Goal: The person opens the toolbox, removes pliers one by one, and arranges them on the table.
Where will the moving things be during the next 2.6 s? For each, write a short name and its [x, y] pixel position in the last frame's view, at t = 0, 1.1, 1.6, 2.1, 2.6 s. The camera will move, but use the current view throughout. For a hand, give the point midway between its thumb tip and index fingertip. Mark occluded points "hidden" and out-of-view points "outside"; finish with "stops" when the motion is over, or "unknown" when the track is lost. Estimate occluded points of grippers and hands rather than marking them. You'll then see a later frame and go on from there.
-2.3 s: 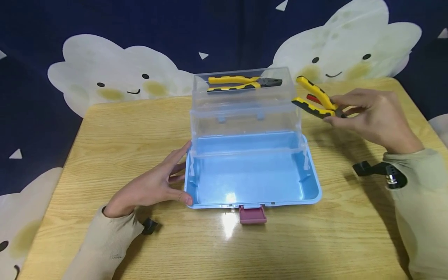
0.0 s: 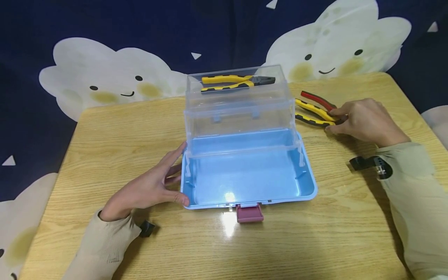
right hand: [330, 122] [330, 126] [330, 126] [328, 108] unknown

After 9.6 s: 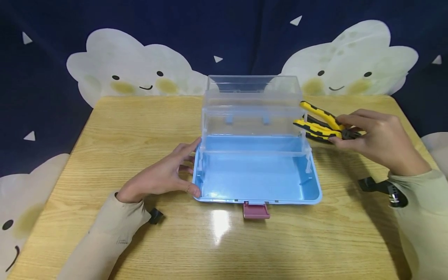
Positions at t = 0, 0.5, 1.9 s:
right hand: [336, 131] [344, 136] unknown

